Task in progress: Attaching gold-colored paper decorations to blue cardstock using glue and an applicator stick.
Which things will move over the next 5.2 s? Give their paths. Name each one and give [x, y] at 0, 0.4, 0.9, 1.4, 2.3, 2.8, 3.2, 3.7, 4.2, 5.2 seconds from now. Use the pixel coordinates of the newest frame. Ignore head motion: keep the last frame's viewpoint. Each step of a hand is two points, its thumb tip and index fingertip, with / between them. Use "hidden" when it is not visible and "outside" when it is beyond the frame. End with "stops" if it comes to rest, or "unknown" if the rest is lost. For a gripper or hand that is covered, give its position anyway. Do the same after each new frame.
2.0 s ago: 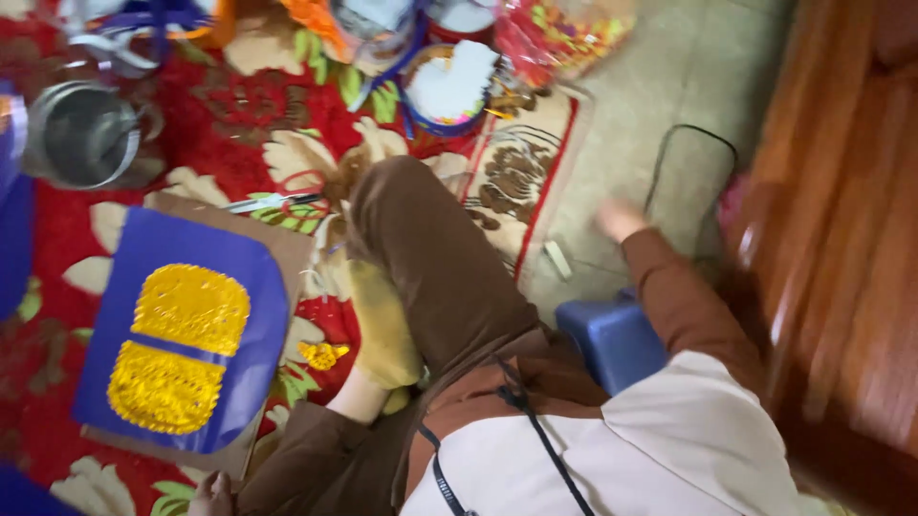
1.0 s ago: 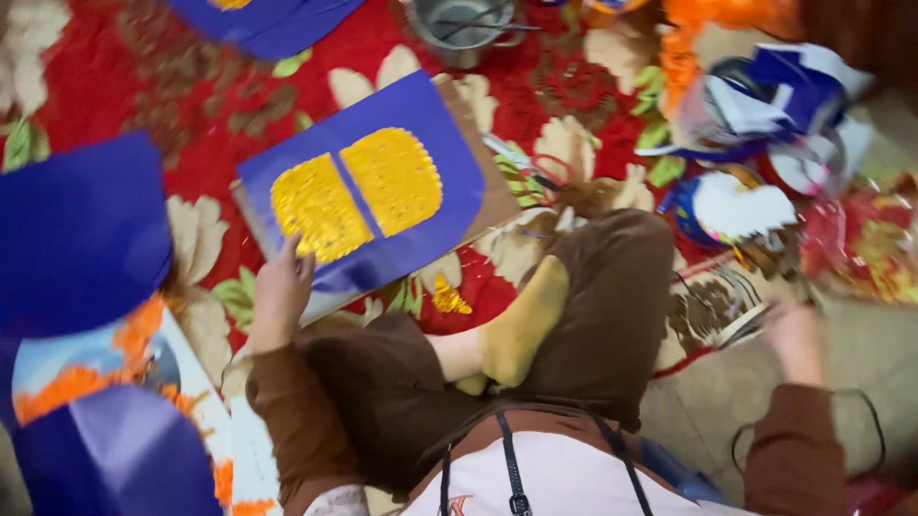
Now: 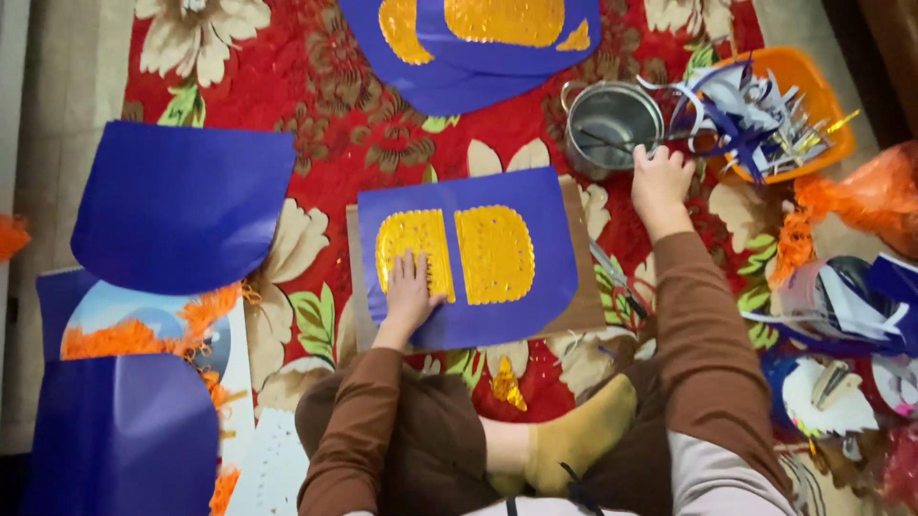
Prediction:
large half-oval gold paper cutout with white back: [415, 254] [410, 254] [585, 332] [675, 479] [715, 489] [704, 478] [705, 473] [710, 459] [705, 458] [691, 433]
dark glue applicator stick: [614, 143] [600, 163] [693, 229] [784, 450] [793, 504] outside outside outside outside outside
left hand: [445, 298]/[422, 254] [423, 285]/[421, 266] [547, 325]/[535, 323] [585, 439]/[611, 439] [655, 424]/[665, 393] [645, 415]/[650, 384] [631, 456]/[630, 440] [630, 436]/[631, 426] [626, 439]/[629, 430] [605, 419]/[609, 408]
right hand: [641, 157]/[643, 149] [612, 188]/[616, 186] [682, 244]/[670, 219] [723, 475]/[712, 450] outside/[739, 494] outside outside outside outside/[818, 514] outside

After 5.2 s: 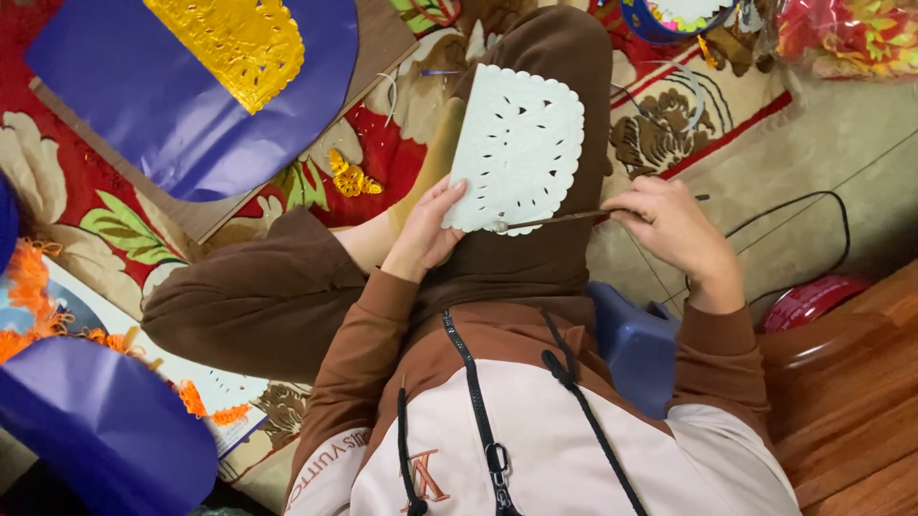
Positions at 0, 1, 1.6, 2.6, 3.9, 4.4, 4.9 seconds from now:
large half-oval gold paper cutout with white back: [516, 151] [524, 158] [533, 169] [521, 165] [510, 191] [525, 196] [529, 199]
dark glue applicator stick: [574, 216] [535, 188] [553, 128] [629, 170] outside [618, 152] [637, 181]
left hand: [458, 185]/[467, 170] [459, 182]/[481, 162] [483, 208]/[489, 173] [475, 209]/[485, 169] [476, 208]/[495, 181] [493, 223]/[484, 181] [493, 222]/[487, 180]
right hand: [615, 214]/[607, 212] [587, 210]/[581, 196] [602, 153]/[598, 142] [657, 182]/[651, 165] outside [636, 165]/[615, 149] [689, 211]/[675, 199]

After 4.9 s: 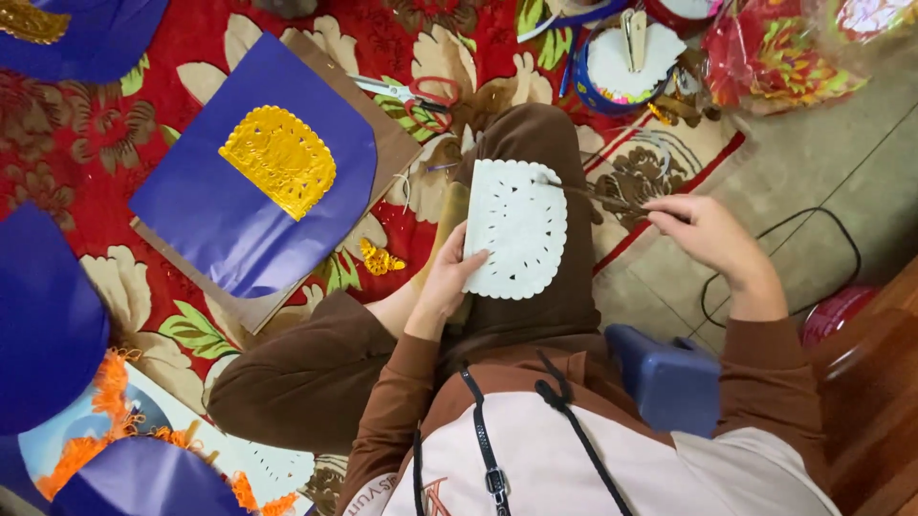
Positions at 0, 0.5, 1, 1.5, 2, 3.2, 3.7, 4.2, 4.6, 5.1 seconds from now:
large half-oval gold paper cutout with white back: [515, 229] [513, 223] [511, 220] [513, 222] [348, 223] [253, 208] [265, 209] [267, 203] [255, 202] [265, 200]
dark glue applicator stick: [602, 196] [606, 207] [596, 253] [560, 206] [274, 21] outside stops
left hand: [486, 253]/[476, 218] [483, 253]/[477, 217] [479, 247]/[471, 214] [481, 249]/[473, 215] [330, 264]/[305, 237] [236, 238]/[225, 233] [247, 235]/[243, 232] [251, 233]/[248, 231] [242, 235]/[239, 234] [250, 231]/[245, 234]
right hand: [659, 217]/[645, 210] [653, 223]/[647, 214] [640, 261]/[634, 250] [608, 213]/[600, 210] [383, 40]/[372, 26] [267, 191]/[269, 171] [284, 187]/[281, 176] [282, 185]/[271, 175] [275, 181]/[258, 169] [285, 178]/[267, 161]

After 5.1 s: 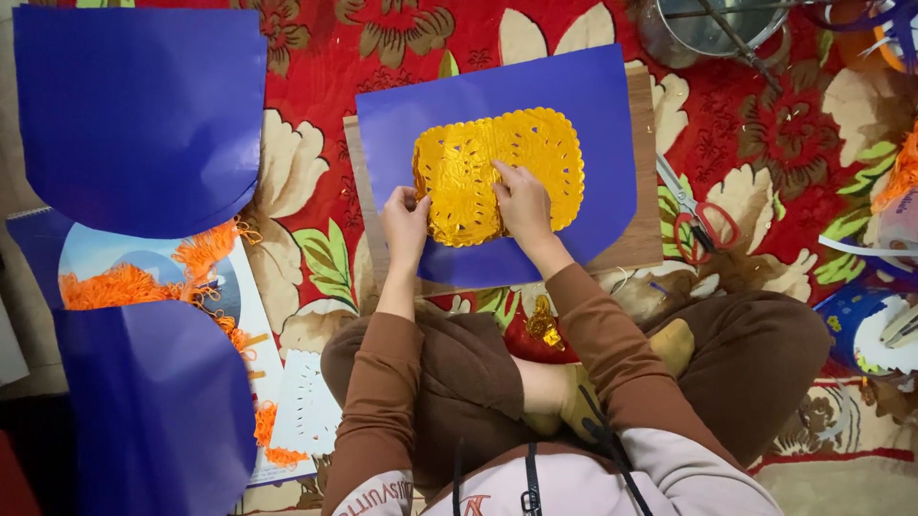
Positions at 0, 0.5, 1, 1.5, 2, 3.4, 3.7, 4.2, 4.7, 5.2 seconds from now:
large half-oval gold paper cutout with white back: [458, 182] [455, 183] [458, 181] [458, 181] [459, 181] [441, 192] stops
bunch of small gold foil cutouts: [544, 324] [544, 324] [544, 324] [544, 324] [544, 324] [544, 324] [544, 324] [529, 320] [531, 294] [521, 307]
left hand: [426, 198]/[419, 197] [425, 199]/[419, 197] [430, 199]/[420, 194] [433, 202]/[412, 186] [443, 201]/[420, 166] [483, 191]/[466, 157] [449, 181]/[422, 152] [464, 256]/[423, 226] [485, 274]/[481, 257] [490, 278]/[491, 268]
right hand: [497, 184]/[495, 160] [496, 184]/[496, 161] [514, 200]/[500, 187] [521, 228]/[498, 230] [516, 209]/[502, 206] [520, 174]/[523, 140] [583, 169]/[585, 142] [528, 305]/[535, 305] [522, 306]/[528, 299] [520, 318]/[532, 315]

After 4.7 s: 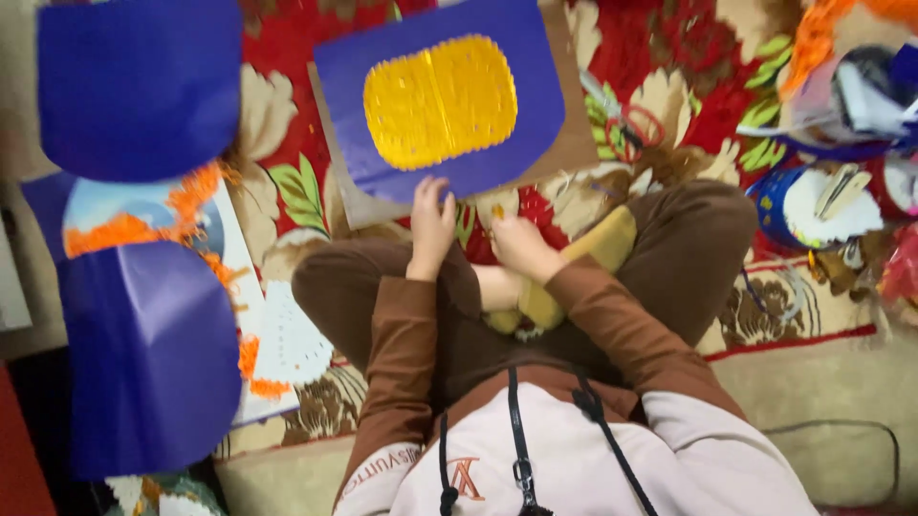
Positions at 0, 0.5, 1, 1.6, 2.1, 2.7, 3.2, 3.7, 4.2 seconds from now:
bunch of small gold foil cutouts: [498, 216] [488, 225] [487, 229] [490, 228] [492, 226] [495, 227] [495, 232] [489, 222] [495, 237]
left hand: [452, 196]/[448, 181] [460, 206]/[461, 198] [467, 213]/[471, 204] [466, 227]/[477, 222] [472, 229]/[481, 223] [473, 228]/[483, 231] [465, 239]/[493, 233] [472, 235]/[493, 233] [479, 239]/[488, 233]
right hand: [494, 238]/[500, 231] [491, 246]/[503, 244] [490, 234]/[498, 231] [498, 235]/[499, 229] [500, 238]/[505, 234] [500, 239]/[510, 234] [524, 218]/[527, 211] [497, 235]/[504, 234] [555, 207]/[554, 205]

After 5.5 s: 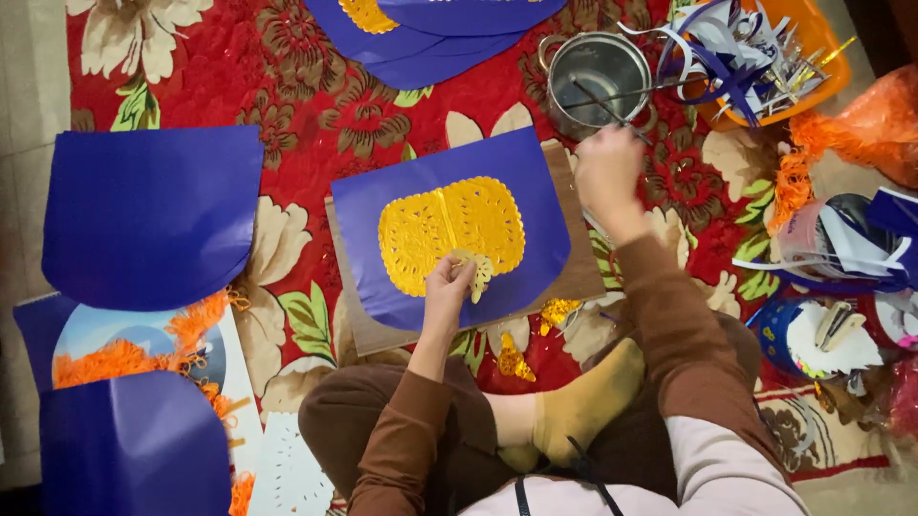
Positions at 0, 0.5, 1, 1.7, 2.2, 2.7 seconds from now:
dark glue applicator stick: [605, 109] [577, 132] [574, 217] [515, 309] [520, 317] [532, 315]
small gold cutout with pale back: [473, 272] [471, 261] [462, 273] [472, 301] [469, 288] [462, 281]
left hand: [469, 264]/[469, 262] [465, 258]/[465, 247] [457, 275]/[445, 249] [462, 300]/[451, 263] [458, 293]/[454, 268] [445, 284]/[450, 266]
right hand: [586, 149]/[588, 151] [580, 171]/[592, 158] [586, 209]/[575, 204] [565, 339]/[551, 327] [569, 349]/[554, 336] [582, 346]/[568, 333]

